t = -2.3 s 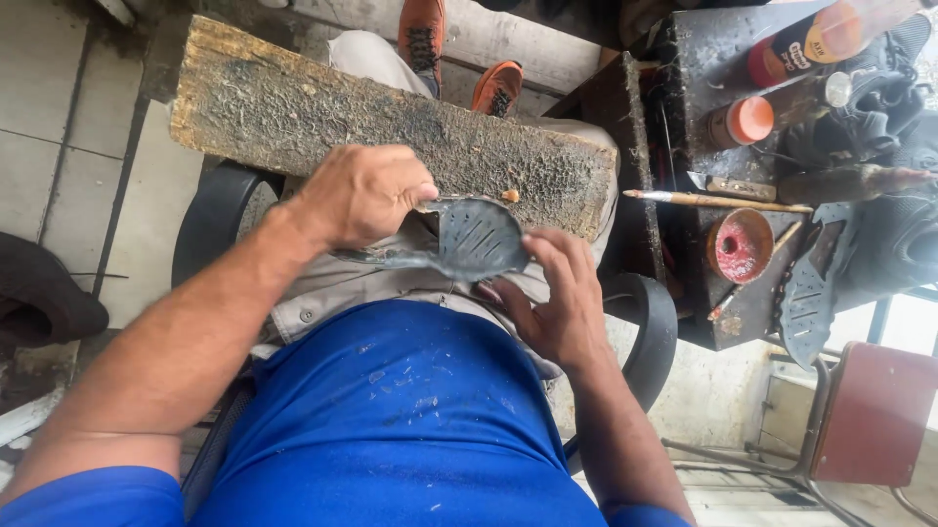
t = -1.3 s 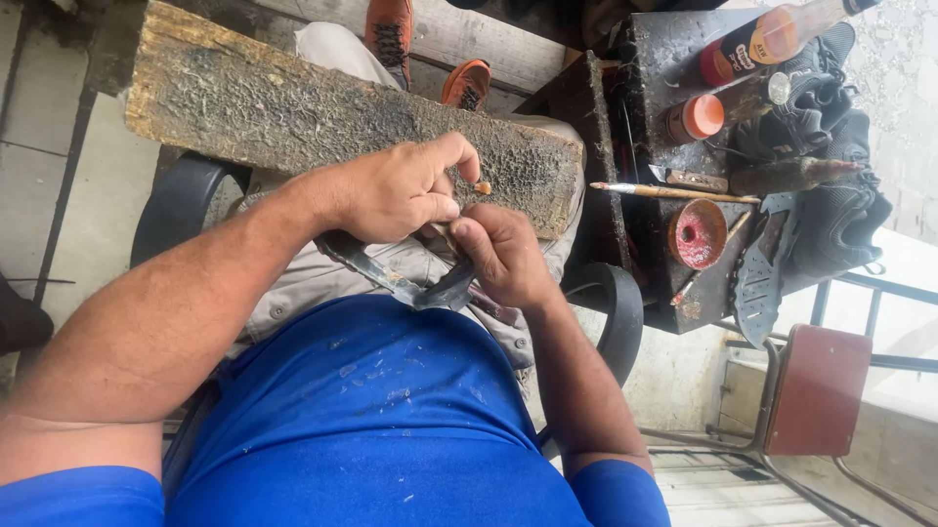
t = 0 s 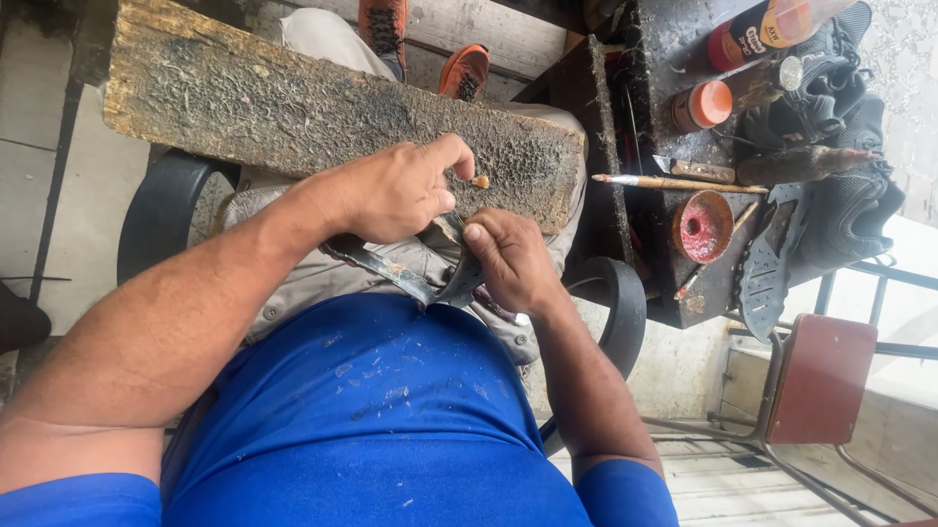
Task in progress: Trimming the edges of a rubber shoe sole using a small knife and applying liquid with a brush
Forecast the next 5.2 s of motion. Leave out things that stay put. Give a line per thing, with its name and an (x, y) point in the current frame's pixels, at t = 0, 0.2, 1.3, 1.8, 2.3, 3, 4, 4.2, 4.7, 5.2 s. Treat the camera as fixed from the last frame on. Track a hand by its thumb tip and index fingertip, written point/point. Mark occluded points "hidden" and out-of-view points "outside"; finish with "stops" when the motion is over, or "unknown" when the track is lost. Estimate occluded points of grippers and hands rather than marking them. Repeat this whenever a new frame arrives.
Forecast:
dark gray rubber shoe sole: (432, 285) (426, 291) (397, 301) (435, 284) (439, 284) (422, 302) (436, 224) (440, 220) (452, 223) (438, 212)
left hand: (452, 197)/(472, 183) (458, 204)/(477, 192) (425, 209)/(445, 199) (424, 210)/(438, 197) (427, 206)/(435, 186) (431, 207)/(448, 194) (433, 167)/(441, 166) (423, 162)/(435, 153) (441, 165)/(451, 153) (407, 140)/(391, 118)
right hand: (471, 228)/(472, 248) (460, 224)/(481, 253) (448, 223)/(452, 213) (465, 250)/(465, 233) (461, 252)/(475, 238) (443, 238)/(448, 221) (453, 153)/(460, 146) stops

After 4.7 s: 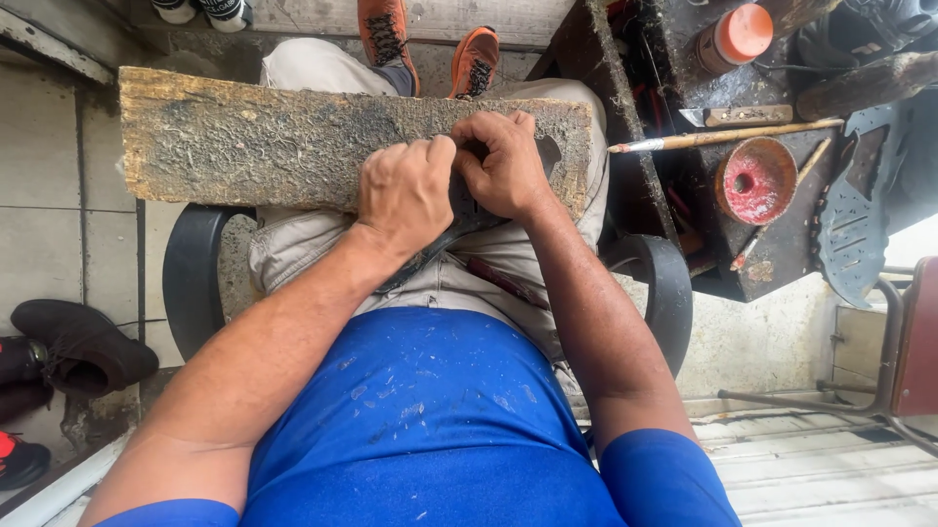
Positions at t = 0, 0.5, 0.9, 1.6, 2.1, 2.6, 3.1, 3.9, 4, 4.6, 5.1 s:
dark gray rubber shoe sole: (454, 227) (439, 218) (451, 220) (457, 219) (455, 219) (448, 160) (438, 127) (445, 115) (449, 113) (450, 118) (451, 122)
small knife with red-brown handle: (501, 281) (501, 281) (501, 281) (501, 281) (501, 281) (501, 281) (495, 276) (490, 129) (495, 124) (490, 154) (513, 138)
left hand: (432, 170)/(440, 155) (389, 152)/(369, 134) (430, 177)/(438, 160) (425, 182)/(438, 155) (424, 187)/(435, 162) (386, 181)/(394, 144) (415, 174)/(411, 119) (421, 194)/(423, 109) (422, 194)/(423, 108) (418, 211)/(423, 111) (421, 212)/(424, 112)
right hand: (444, 157)/(452, 145) (442, 157)/(450, 144) (447, 155)/(457, 152) (453, 154)/(470, 154) (452, 155)/(468, 155) (486, 178)/(505, 147) (512, 309)/(517, 286) (448, 143)/(447, 130) (446, 134)/(450, 124) (442, 158)/(441, 152) (456, 152)/(461, 143)

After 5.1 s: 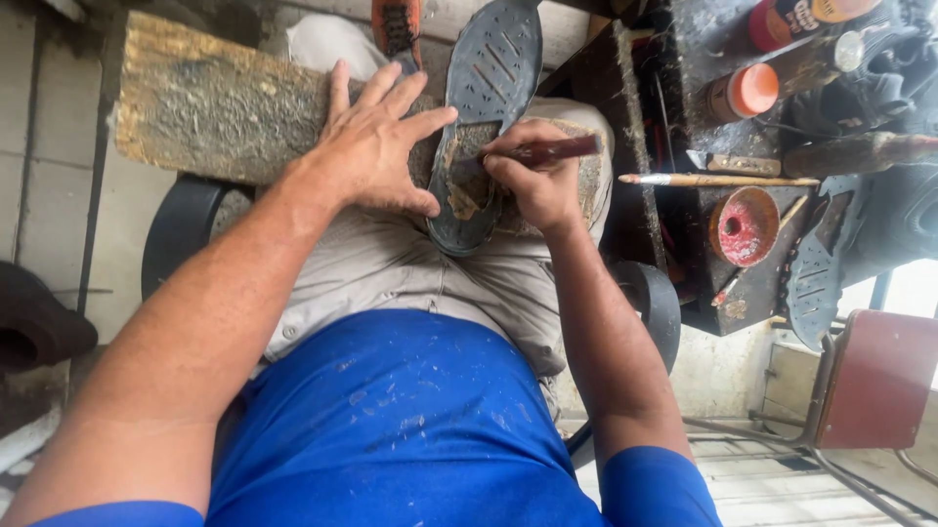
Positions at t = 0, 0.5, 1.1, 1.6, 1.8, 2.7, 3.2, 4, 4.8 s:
dark gray rubber shoe sole: (481, 124) (481, 123) (483, 122) (482, 120) (480, 120) (522, 122) stops
small knife with red-brown handle: (542, 151) (501, 220) (506, 212) (520, 161) (513, 201) (521, 176) (529, 170) (524, 180) (523, 176)
left hand: (438, 210)/(453, 110) (433, 232)/(455, 108) (420, 241)/(457, 110) (434, 236)/(455, 111) (430, 238)/(456, 113) (453, 133)/(504, 66) (464, 228)/(458, 115) (468, 232)/(459, 120) (461, 234)/(456, 127)
right hand: (484, 156)/(492, 148) (461, 200)/(464, 209) (464, 214)/(467, 213) (473, 156)/(491, 151) (461, 185)/(468, 183) (473, 176)/(478, 167) (475, 174)/(479, 168) (474, 197)/(475, 192) (470, 184)/(468, 179)

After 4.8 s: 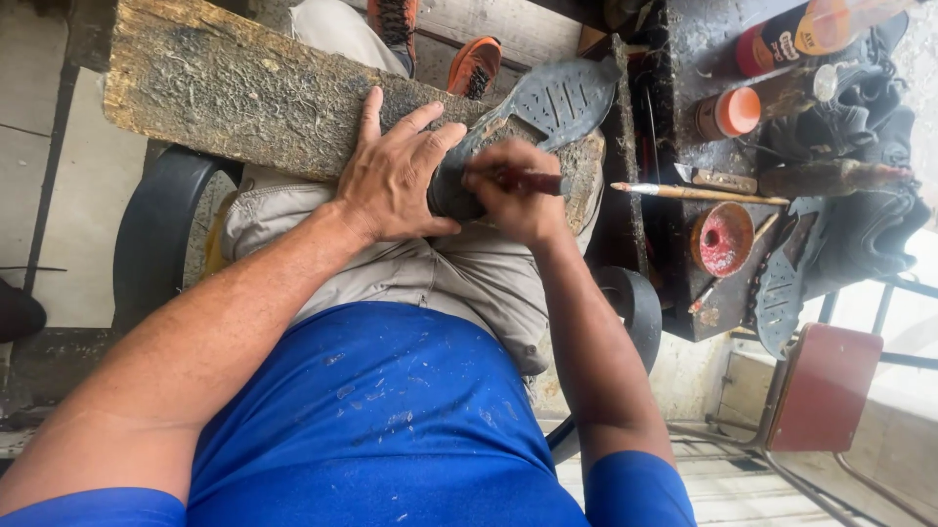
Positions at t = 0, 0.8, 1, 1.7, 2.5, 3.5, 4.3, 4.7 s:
dark gray rubber shoe sole: (522, 129) (523, 129) (521, 133) (527, 135) (487, 186) (509, 184) (517, 184) (518, 192)
small knife with red-brown handle: (520, 180) (534, 180) (529, 188) (564, 197) (631, 167) (466, 137) (466, 137) (469, 161)
left hand: (453, 234)/(457, 127) (453, 233)/(459, 129) (457, 234)/(459, 130) (460, 231)/(462, 131) (392, 197)/(431, 126) (391, 188)/(392, 81) (394, 188)/(391, 87) (392, 187)/(392, 89)
right hand: (467, 184)/(467, 179) (483, 179)/(486, 180) (484, 187)/(487, 180) (496, 212)/(510, 208) (572, 149)/(567, 146) (418, 132)/(419, 124) (408, 152)/(409, 142) (412, 167)/(417, 160)

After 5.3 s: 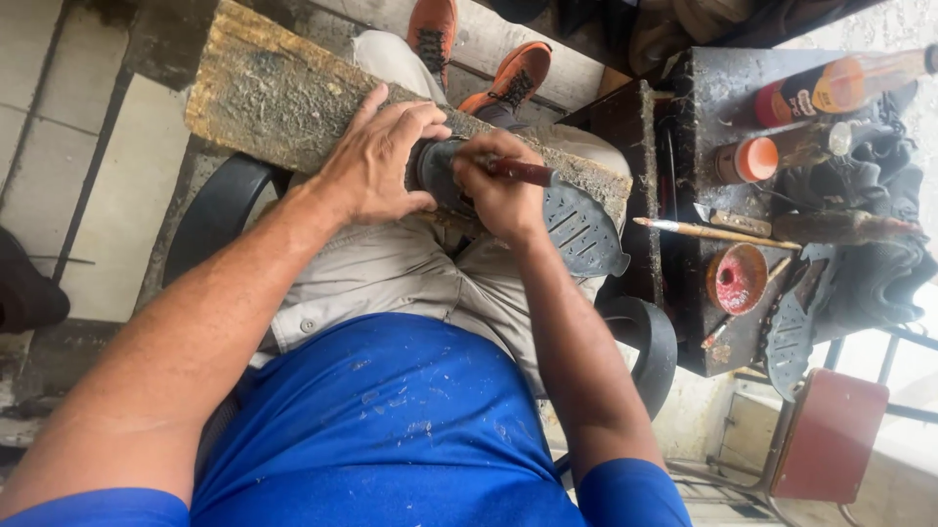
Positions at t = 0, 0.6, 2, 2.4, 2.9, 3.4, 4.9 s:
dark gray rubber shoe sole: (545, 212) (556, 212) (546, 252) (541, 254) stops
small knife with red-brown handle: (510, 170) (507, 179) (638, 226) (572, 186) (574, 176) (578, 197) (588, 220)
left hand: (432, 208)/(439, 117) (436, 210)/(439, 117) (518, 198)/(534, 133) (510, 211)/(525, 120) (511, 212)/(520, 122) (497, 218)/(522, 138) (509, 214)/(524, 145)
right hand: (452, 169)/(454, 161) (456, 189)/(461, 183) (580, 211)/(592, 197) (526, 174)/(535, 158) (531, 162)/(539, 149) (529, 192)/(536, 188) (544, 200)/(554, 199)

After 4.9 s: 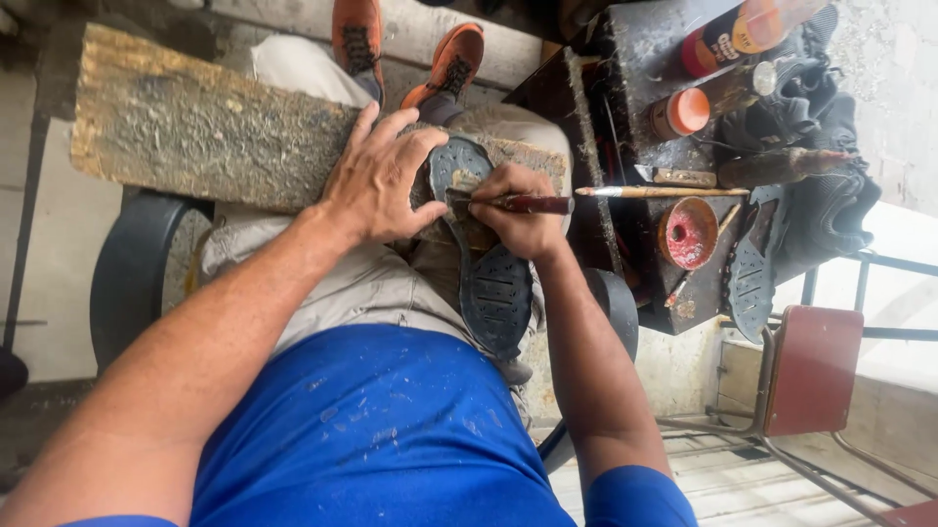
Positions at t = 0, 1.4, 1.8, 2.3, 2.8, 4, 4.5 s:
small knife with red-brown handle: (520, 203) (522, 170) (559, 253) (589, 215) (542, 206) (560, 213) (544, 215)
left hand: (444, 208)/(444, 136) (414, 205)/(440, 129) (450, 172)/(449, 116) (509, 123)/(513, 90) (469, 203)/(484, 141) (458, 196)/(472, 169) (464, 202)/(475, 165)
right hand: (474, 189)/(483, 187) (461, 177)/(472, 172) (490, 253)/(501, 246) (523, 202)/(536, 195) (498, 195)/(497, 191) (495, 215)/(503, 211) (497, 213)/(503, 212)

